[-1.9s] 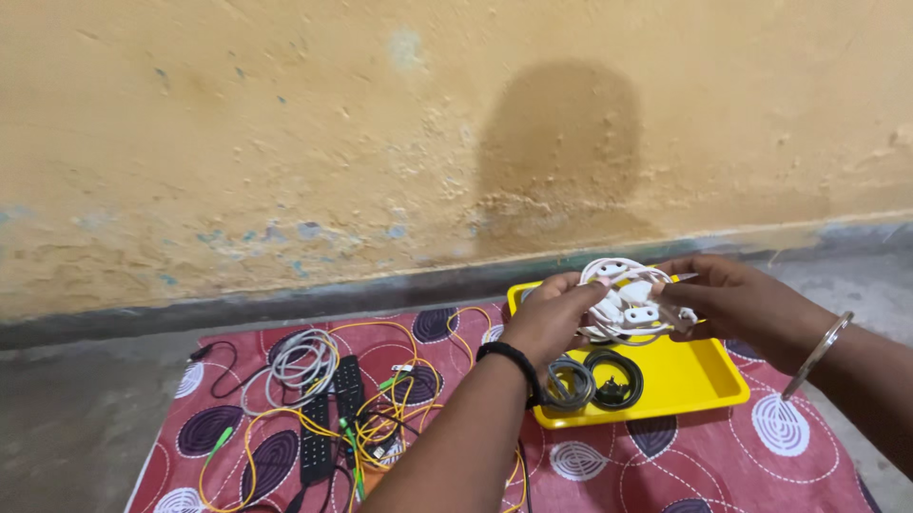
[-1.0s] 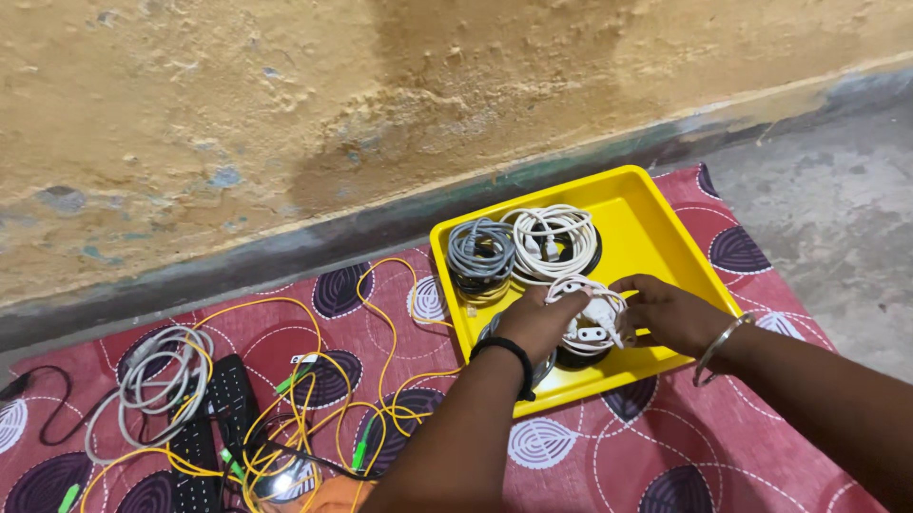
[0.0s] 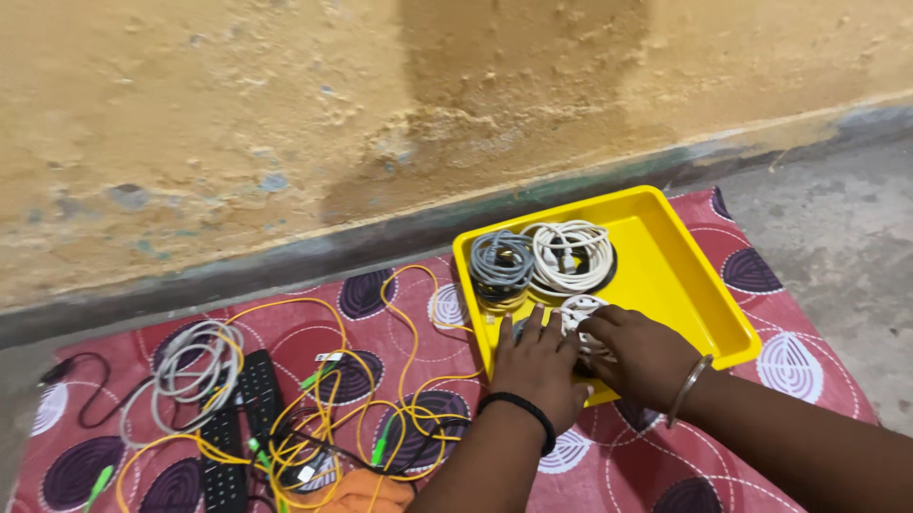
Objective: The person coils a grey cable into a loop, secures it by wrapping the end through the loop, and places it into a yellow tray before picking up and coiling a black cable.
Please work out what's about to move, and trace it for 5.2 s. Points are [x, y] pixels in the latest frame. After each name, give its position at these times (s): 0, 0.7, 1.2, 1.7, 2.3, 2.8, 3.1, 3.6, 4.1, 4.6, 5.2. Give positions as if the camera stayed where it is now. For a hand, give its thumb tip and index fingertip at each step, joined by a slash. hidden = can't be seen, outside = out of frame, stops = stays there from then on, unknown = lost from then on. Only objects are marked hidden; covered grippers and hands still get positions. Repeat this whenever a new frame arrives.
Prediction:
coiled white power cord with sockets: [581, 316] [650, 341] stops
light grey network cable: [191, 373] [191, 373] [191, 373] [191, 373] [201, 360] [188, 389] [120, 441] hidden outside hidden [289, 484]
thin yellow cable with green connectors: [321, 425] [321, 425] [321, 425] [321, 425] [321, 425] [321, 425] [321, 425] [321, 425] [321, 425] [321, 425] [393, 497]
left hand: [585, 395]/[572, 331] [400, 400]/[375, 347] [314, 431]/[285, 378] [275, 392]/[265, 361] [295, 385]/[287, 371] [277, 393]/[271, 374] [211, 344]/[221, 347] [232, 274]/[275, 250] [279, 382]/[226, 402] [303, 274]/[292, 353] [319, 407]/[305, 393]
right hand: [588, 362]/[576, 328] [439, 376]/[408, 322] [366, 417]/[352, 375] [305, 418]/[284, 369] [308, 394]/[281, 369] [283, 364]/[270, 351] [244, 299]/[200, 280] [394, 380]/[398, 340] [681, 81]/[560, 104] [452, 288]/[455, 240] [469, 221]/[478, 205]

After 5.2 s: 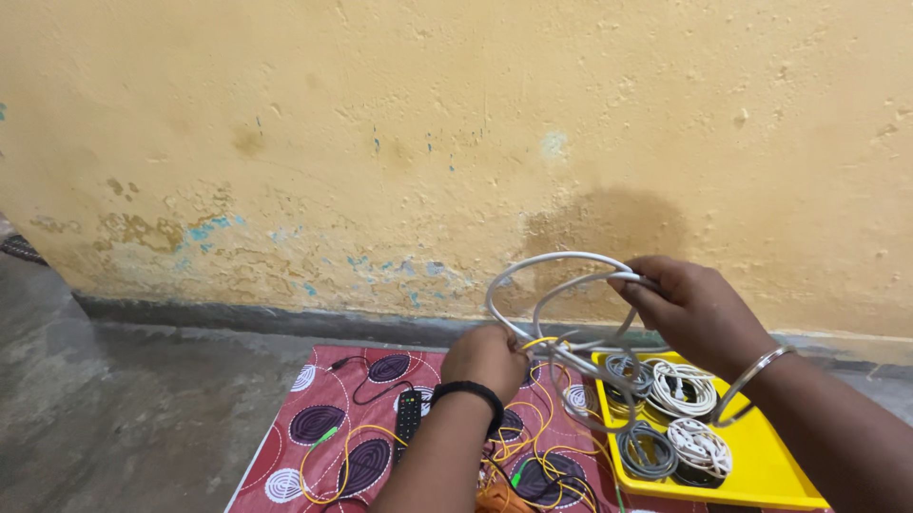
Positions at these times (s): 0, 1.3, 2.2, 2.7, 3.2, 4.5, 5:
light grey network cable: [573, 328] [575, 333] [574, 358] [566, 318] [554, 330] [603, 335] [578, 298]
thin yellow cable with green connectors: [539, 413] [537, 411] [505, 436] stops
left hand: [521, 357]/[511, 353] [517, 343]/[519, 338] [535, 340]/[501, 305] [387, 292]/[395, 303] [353, 285]/[361, 298] [532, 293]/[558, 325] [569, 318]/[566, 329]
right hand: [618, 289]/[618, 288] [611, 294]/[624, 301] [615, 309]/[598, 291] [697, 303]/[693, 317] [693, 295]/[684, 301] [735, 205]/[693, 227] [612, 300]/[602, 301]

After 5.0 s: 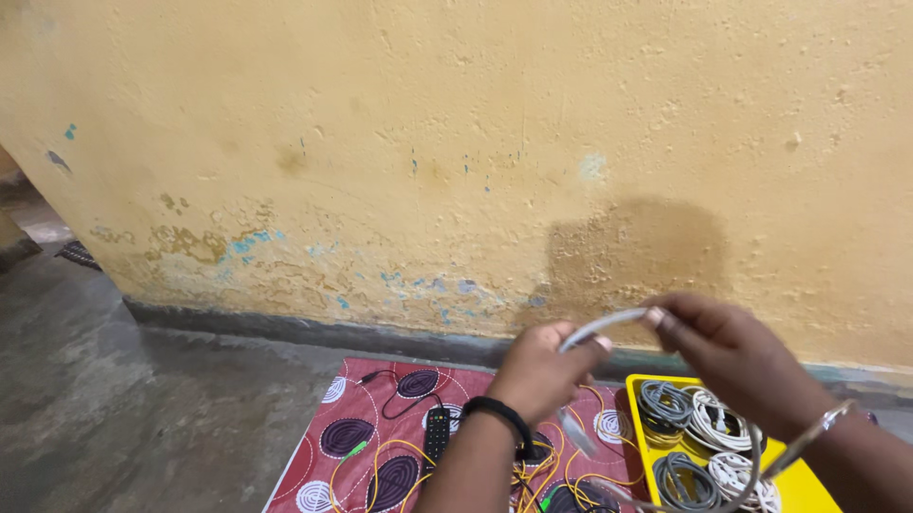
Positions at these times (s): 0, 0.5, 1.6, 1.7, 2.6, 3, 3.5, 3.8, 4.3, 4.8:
light grey network cable: [616, 321] [575, 280] [601, 369] [623, 366] [542, 290] [489, 362] [569, 339] [622, 367] [606, 352] [561, 341]
left hand: [608, 342]/[604, 353] [518, 274]/[556, 275] [617, 371]/[614, 385] [635, 364]/[625, 399] [518, 263]/[571, 267] [468, 286]/[490, 303] [590, 337]/[585, 359] [610, 330]/[625, 373] [594, 311]/[639, 356] [549, 279]/[586, 293]
right hand: [653, 325]/[642, 325] [615, 314]/[624, 308] [681, 388]/[673, 376] [690, 373]/[682, 359] [597, 370]/[589, 334] [566, 460]/[521, 420] [607, 396]/[604, 377] [651, 336]/[661, 320] [631, 333]/[611, 318] [575, 371]/[569, 351]

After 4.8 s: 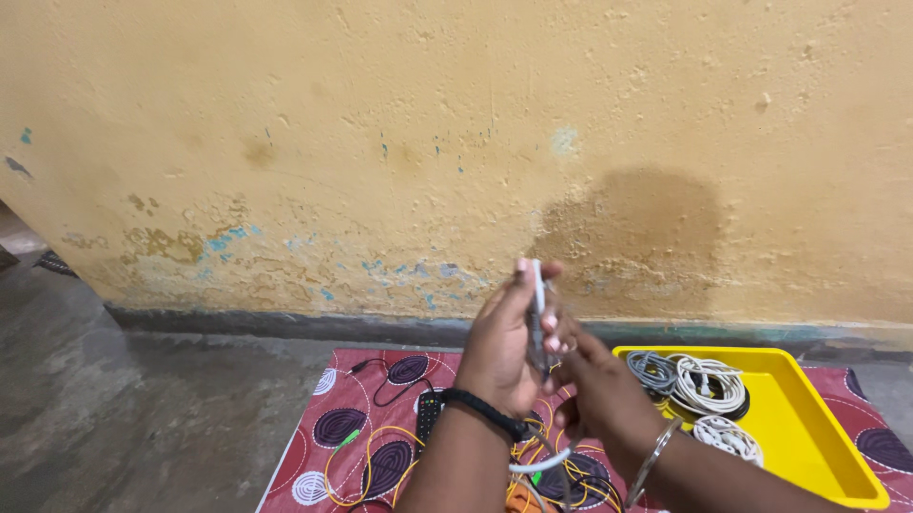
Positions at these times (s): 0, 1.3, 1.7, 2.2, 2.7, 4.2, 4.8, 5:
light grey network cable: [539, 325] [545, 311] [573, 336] [586, 340] [541, 326] [525, 360] [590, 363] [591, 354]
left hand: [522, 263]/[560, 275] [582, 323]/[569, 329] [592, 340]/[594, 363] [580, 310]/[614, 345] [509, 272]/[563, 277] [575, 374]/[550, 407] [605, 352]/[604, 391] [592, 328]/[604, 368]
right hand: [556, 353]/[550, 334] [577, 383]/[581, 375] [590, 382]/[615, 345] [643, 319]/[619, 278] [558, 385]/[547, 317] [595, 403]/[602, 395] [633, 336]/[615, 296] [631, 337]/[623, 302]

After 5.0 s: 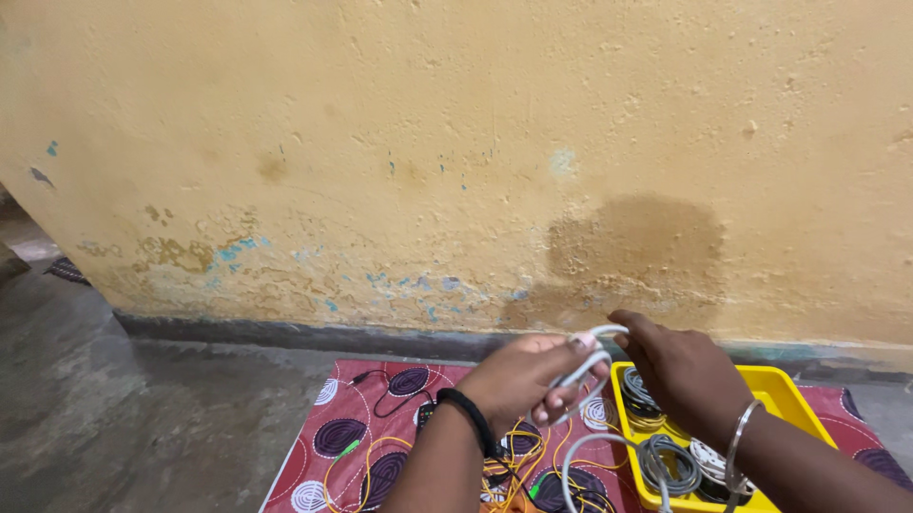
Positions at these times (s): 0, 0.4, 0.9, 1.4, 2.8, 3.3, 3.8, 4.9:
light grey network cable: [586, 365] [544, 329] [533, 358] [559, 323] [592, 380] [540, 339] [556, 364] [603, 386]
left hand: [587, 339]/[598, 378] [517, 279]/[542, 300] [521, 296]/[533, 314] [576, 317]/[572, 339] [582, 328]/[584, 368] [507, 288]/[525, 317] [549, 312]/[557, 341] [578, 304]/[606, 367]
right hand: [626, 350]/[619, 316] [586, 409]/[594, 381] [556, 468]/[527, 427] [572, 416]/[570, 434] [611, 351]/[595, 340] [582, 376]/[577, 363] [560, 427]/[544, 426] [635, 310]/[614, 322]

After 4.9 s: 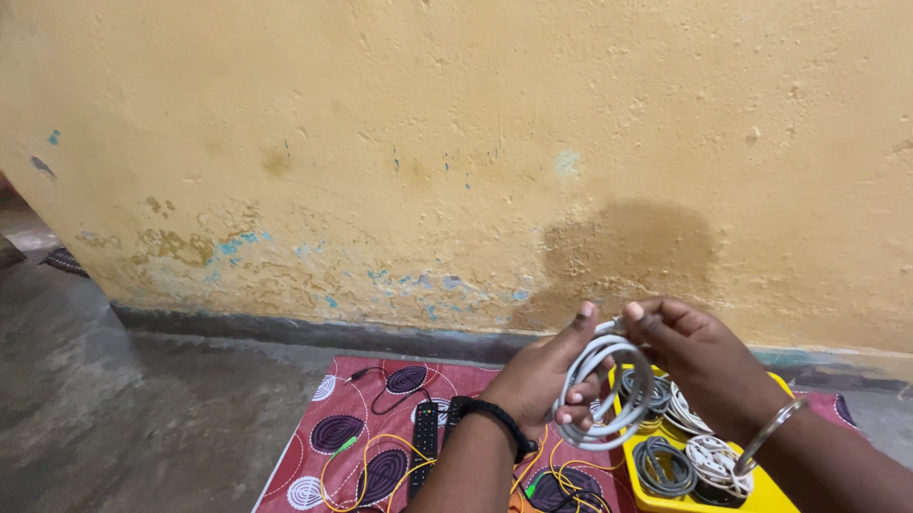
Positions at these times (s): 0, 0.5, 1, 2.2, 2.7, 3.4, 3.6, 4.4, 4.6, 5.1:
light grey network cable: [606, 388] [605, 402] [601, 404] [644, 381] [631, 380] [643, 379] [638, 383] [616, 378] stops
left hand: [584, 305]/[610, 368] [595, 319]/[611, 373] [593, 322]/[599, 370] [568, 349]/[574, 367] [553, 325]/[552, 347] [605, 340]/[621, 343] [594, 344]/[624, 351] [614, 371]/[608, 353] [613, 370]/[603, 352] [610, 363]/[593, 347]
right hand: [639, 312]/[618, 324] [634, 312]/[605, 323] [617, 310]/[608, 338] [656, 284]/[653, 327] [622, 306]/[633, 326] [645, 300]/[653, 313] [640, 301]/[644, 314] [612, 323]/[616, 326] [610, 324]/[614, 326] [612, 334]/[603, 314]

